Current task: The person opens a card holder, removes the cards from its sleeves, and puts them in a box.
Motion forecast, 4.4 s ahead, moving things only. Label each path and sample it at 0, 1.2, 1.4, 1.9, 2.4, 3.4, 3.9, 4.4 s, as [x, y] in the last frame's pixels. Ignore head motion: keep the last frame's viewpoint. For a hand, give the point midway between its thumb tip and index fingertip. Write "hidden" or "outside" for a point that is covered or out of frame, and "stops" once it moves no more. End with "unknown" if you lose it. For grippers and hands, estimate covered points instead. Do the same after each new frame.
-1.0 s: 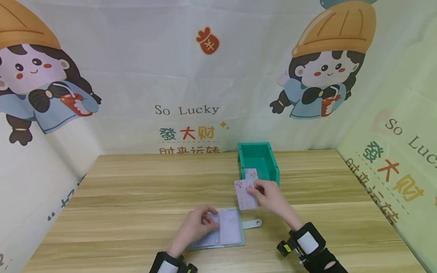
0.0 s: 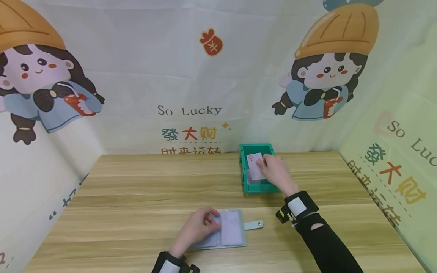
pink illustrated card: [256, 167] [254, 173] [253, 174] stops
right hand: [252, 163] [248, 169] [250, 170] [249, 172] [249, 171] [224, 210] stops

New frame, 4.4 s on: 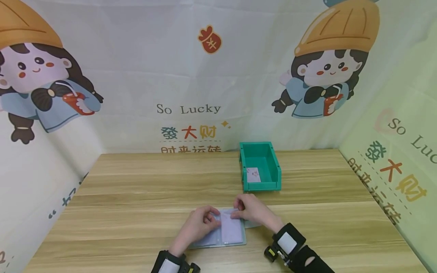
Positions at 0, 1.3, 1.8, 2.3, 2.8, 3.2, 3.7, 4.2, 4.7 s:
left hand: [215, 213] [215, 211] [216, 207] [210, 209] [200, 208] [207, 212] [216, 216] stops

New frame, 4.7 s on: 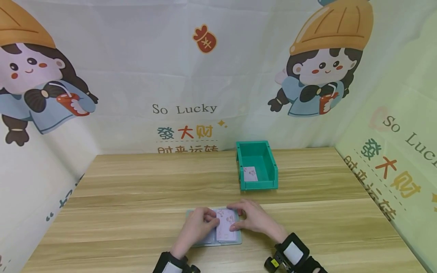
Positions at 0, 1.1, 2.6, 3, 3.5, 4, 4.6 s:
pink illustrated card: [226, 225] [226, 225] [212, 225] [204, 219] [220, 215] [224, 215] [240, 196]
left hand: [213, 214] [211, 212] [200, 213] [195, 208] [207, 206] [210, 207] [213, 214]
right hand: [222, 211] [224, 212] [224, 212] [225, 211] [221, 207] [222, 209] [239, 193]

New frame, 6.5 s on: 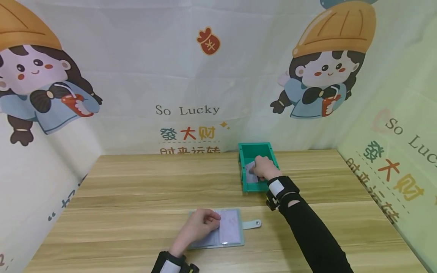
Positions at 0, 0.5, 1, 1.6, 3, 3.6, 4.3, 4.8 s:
left hand: [215, 216] [215, 216] [215, 216] [216, 216] [216, 216] [214, 207] [205, 206] [200, 208]
right hand: [245, 169] [246, 170] [247, 169] [242, 168] [227, 212] [227, 216] [213, 220] [225, 212]

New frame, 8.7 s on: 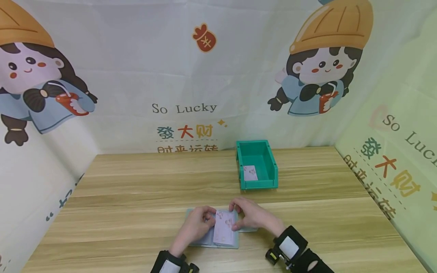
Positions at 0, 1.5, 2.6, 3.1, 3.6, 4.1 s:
pink illustrated card: [224, 227] [222, 227] [212, 226] [204, 221] [212, 216] [222, 215]
left hand: [211, 211] [211, 211] [202, 210] [196, 205] [203, 201] [210, 201]

